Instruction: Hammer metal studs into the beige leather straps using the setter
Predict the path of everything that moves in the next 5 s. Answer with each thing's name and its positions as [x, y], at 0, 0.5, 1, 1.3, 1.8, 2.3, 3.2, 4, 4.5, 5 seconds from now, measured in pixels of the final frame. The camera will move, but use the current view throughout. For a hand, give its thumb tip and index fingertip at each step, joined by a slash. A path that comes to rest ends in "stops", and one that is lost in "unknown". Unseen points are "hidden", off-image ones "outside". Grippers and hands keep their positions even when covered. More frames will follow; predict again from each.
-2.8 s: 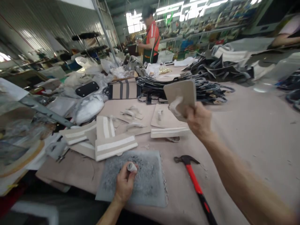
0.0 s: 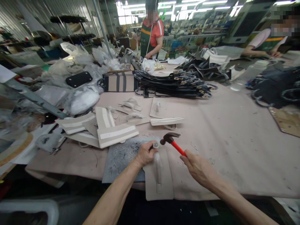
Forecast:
red-handled claw hammer: [183, 153] [190, 167] [190, 167] [190, 167] [190, 167] [187, 173] [173, 161] [182, 166] stops
metal stud setter: [155, 146] [155, 144] [143, 131] [149, 141] [147, 143] [150, 145] [151, 148] [144, 139] hidden hidden
beige leather panel with handle: [158, 173] [158, 172] [157, 168] [154, 172] [154, 175] [154, 175] [154, 175] [153, 173] [139, 145] hidden
left hand: [157, 150]/[159, 147] [159, 149]/[156, 145] [149, 136]/[144, 130] [154, 145]/[152, 141] [151, 145]/[149, 143] [152, 149]/[153, 146] [152, 151]/[154, 147] [148, 143]/[146, 140] unknown
right hand: [182, 157]/[185, 162] [160, 168]/[155, 168] [157, 161]/[161, 159] [152, 163]/[155, 163] [168, 157]/[173, 154] [181, 165]/[183, 166] [173, 162]/[175, 166] [157, 175]/[149, 173] [139, 147]/[138, 134] [126, 157]/[129, 157]

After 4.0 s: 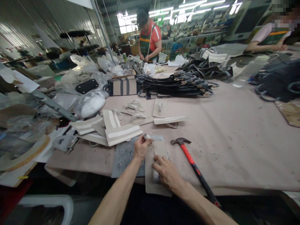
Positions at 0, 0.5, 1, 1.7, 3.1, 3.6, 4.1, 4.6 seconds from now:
red-handled claw hammer: [194, 166] [194, 166] [194, 166] [194, 166] [190, 160] [180, 144] [174, 151] [183, 151]
metal stud setter: [147, 137] hidden hidden [138, 144] [154, 141] [156, 144] stops
beige leather panel with handle: [157, 168] [142, 140] hidden hidden hidden hidden hidden hidden
beige leather panel with handle: [170, 120] [170, 120] [170, 120] [162, 120] [163, 169] stops
right hand: [161, 170]/[153, 168] [142, 141]/[141, 130] [131, 153]/[134, 153] [166, 119]/[167, 118] [187, 159]/[189, 160] [178, 149]/[181, 154] [176, 150]/[179, 154] [176, 160]/[169, 151]

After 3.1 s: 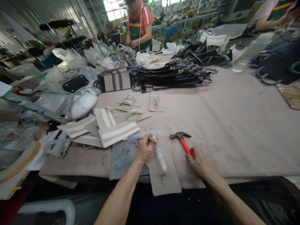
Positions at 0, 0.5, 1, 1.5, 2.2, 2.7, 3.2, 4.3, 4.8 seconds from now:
red-handled claw hammer: [191, 155] [180, 142] [173, 149] [184, 147] [194, 159] [194, 159] [194, 159] [191, 154] [184, 155]
metal stud setter: [152, 138] [154, 141] [154, 142] [155, 140] [138, 128] [153, 134] [147, 136] [152, 138] [153, 138]
left hand: [156, 141]/[155, 138] [156, 144]/[157, 142] [156, 144]/[158, 141] [157, 145]/[158, 143] [146, 131]/[140, 126] [156, 138]/[153, 133] [152, 138]/[148, 133] [155, 142]/[156, 139] [156, 143]/[157, 141]
right hand: [187, 154]/[190, 154] [178, 147]/[181, 151] [176, 148]/[180, 152] [177, 156]/[169, 148] [161, 156]/[161, 154] [161, 153]/[164, 144] [156, 151]/[163, 144] [190, 155]/[192, 153] [173, 164]/[176, 154]

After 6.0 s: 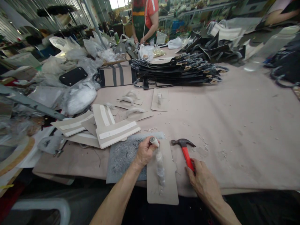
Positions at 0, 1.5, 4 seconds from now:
red-handled claw hammer: [191, 167] [190, 157] [190, 165]
right hand: [189, 166]/[190, 161] [188, 158]/[191, 165] unknown

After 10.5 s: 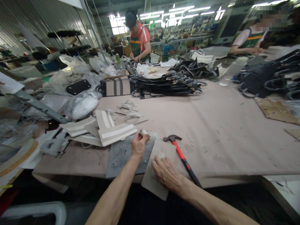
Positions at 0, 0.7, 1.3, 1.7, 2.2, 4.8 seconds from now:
red-handled claw hammer: [184, 160] [184, 160] [182, 156] [179, 142] [204, 114] [156, 152]
metal stud setter: [144, 133] [148, 138] [150, 138] [152, 140] [152, 140] hidden
left hand: [148, 133]/[146, 133] [152, 140]/[151, 137] [153, 142]/[153, 140] [153, 144]/[154, 143] [153, 145]/[154, 143] unknown
right hand: [159, 166]/[156, 165] [152, 153]/[156, 145] [181, 156]/[183, 158] [174, 145]/[178, 151] [181, 133]/[184, 136] [113, 146]/[111, 135]

